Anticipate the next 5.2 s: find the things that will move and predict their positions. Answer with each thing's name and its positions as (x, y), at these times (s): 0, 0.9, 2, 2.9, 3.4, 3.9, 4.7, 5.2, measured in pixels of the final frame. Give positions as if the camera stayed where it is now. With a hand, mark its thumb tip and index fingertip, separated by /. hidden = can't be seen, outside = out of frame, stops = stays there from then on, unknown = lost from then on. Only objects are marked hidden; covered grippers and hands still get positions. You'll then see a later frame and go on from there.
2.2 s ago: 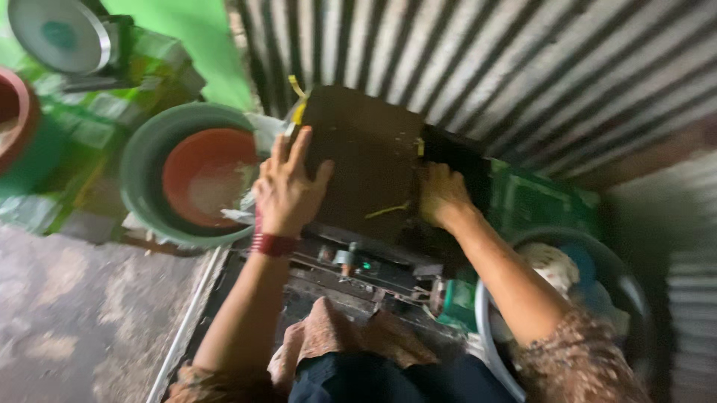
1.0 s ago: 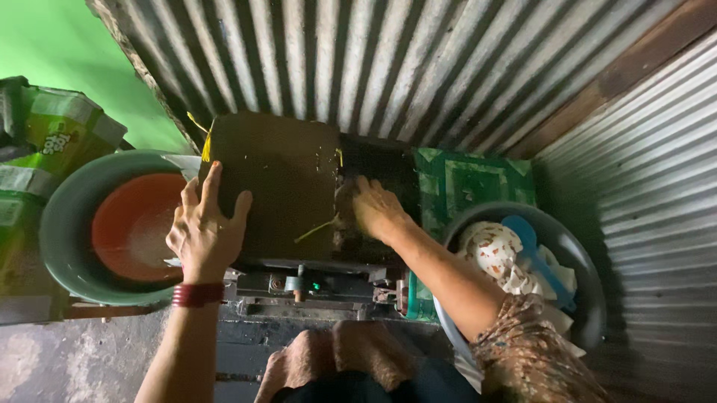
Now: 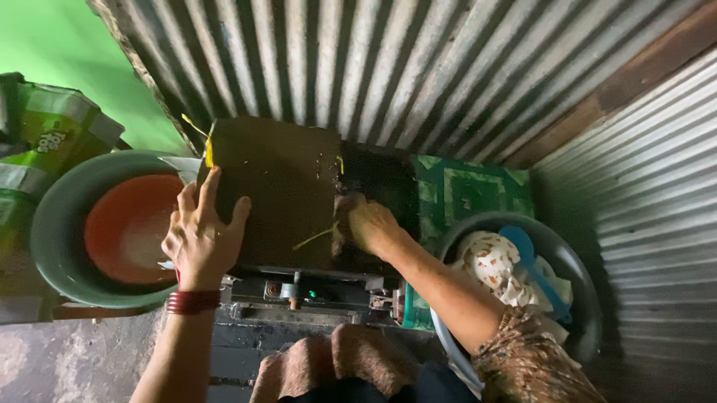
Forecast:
left hand: (247, 203)/(213, 169) (249, 202)/(216, 170) (250, 203)/(215, 171) (252, 202)/(217, 168) (252, 201)/(218, 169) (252, 201)/(218, 168) (253, 194)/(220, 162) (257, 188)/(226, 160)
right hand: (350, 228)/(350, 214) (379, 222)/(373, 216) (360, 224)/(357, 212) (355, 220)/(350, 210) (353, 217)/(350, 212) (355, 218)/(355, 218) (456, 217)/(459, 205) (514, 287)/(526, 267)

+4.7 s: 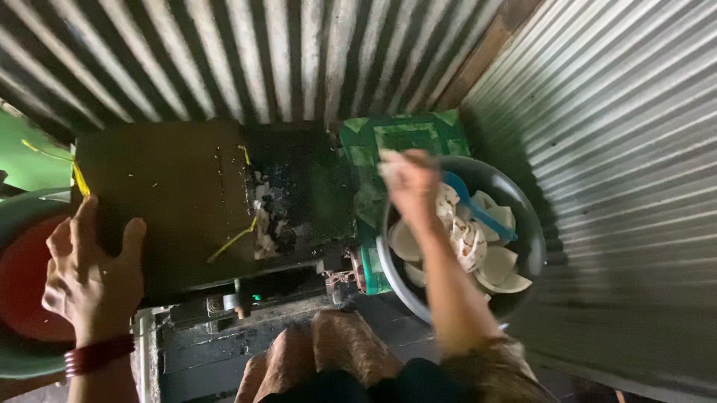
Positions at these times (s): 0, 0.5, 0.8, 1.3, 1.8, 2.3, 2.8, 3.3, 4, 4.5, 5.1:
white coconut wedge: hidden hidden hidden hidden hidden hidden hidden hidden hidden (464, 186) (288, 191)
brown-speckled coconut piece: (467, 241) (467, 241) (448, 249) (452, 244) stops
left hand: (145, 224)/(88, 201) (147, 217)/(94, 197) (138, 220)/(86, 202) (124, 222)/(92, 227) (123, 223)/(91, 230) (127, 220)/(96, 229) (122, 220)/(96, 235) (115, 222)/(79, 217) (122, 215)/(80, 208) (121, 213)/(74, 202) (135, 219)/(71, 199)
right hand: (386, 177)/(384, 163) (466, 224)/(472, 201) (427, 257)/(443, 227) (449, 260)/(457, 235) (479, 284)/(489, 248) (517, 252)/(511, 243) (440, 234)/(453, 197) (462, 204)/(462, 186) (450, 204)/(449, 180) (482, 190)/(477, 171) (305, 174)/(294, 164)

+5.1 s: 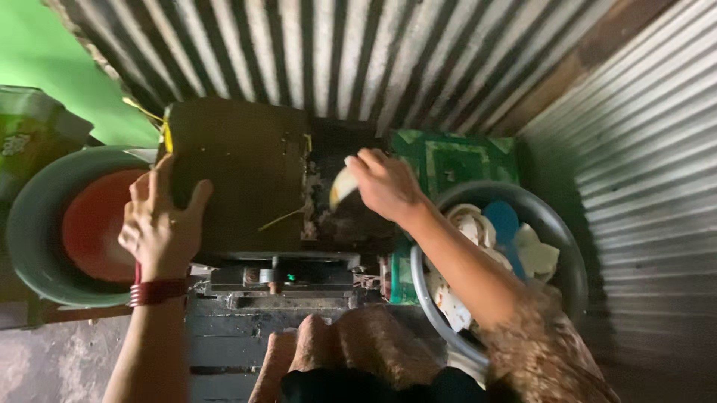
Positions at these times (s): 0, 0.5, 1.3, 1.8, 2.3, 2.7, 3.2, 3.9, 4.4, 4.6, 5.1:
white coconut wedge: (343, 186) (322, 184) (327, 194) (323, 197) (326, 199) (325, 201) (321, 204) hidden hidden hidden hidden
right hand: (362, 174)/(354, 162) (346, 199)/(337, 182) (347, 203)/(342, 198) (348, 204)/(329, 184) (345, 203)/(344, 201) (336, 199)/(329, 184) (330, 214)/(318, 201) (339, 212)/(331, 204) (324, 209)/(314, 198) (318, 191)/(309, 181) (498, 247)/(509, 224)

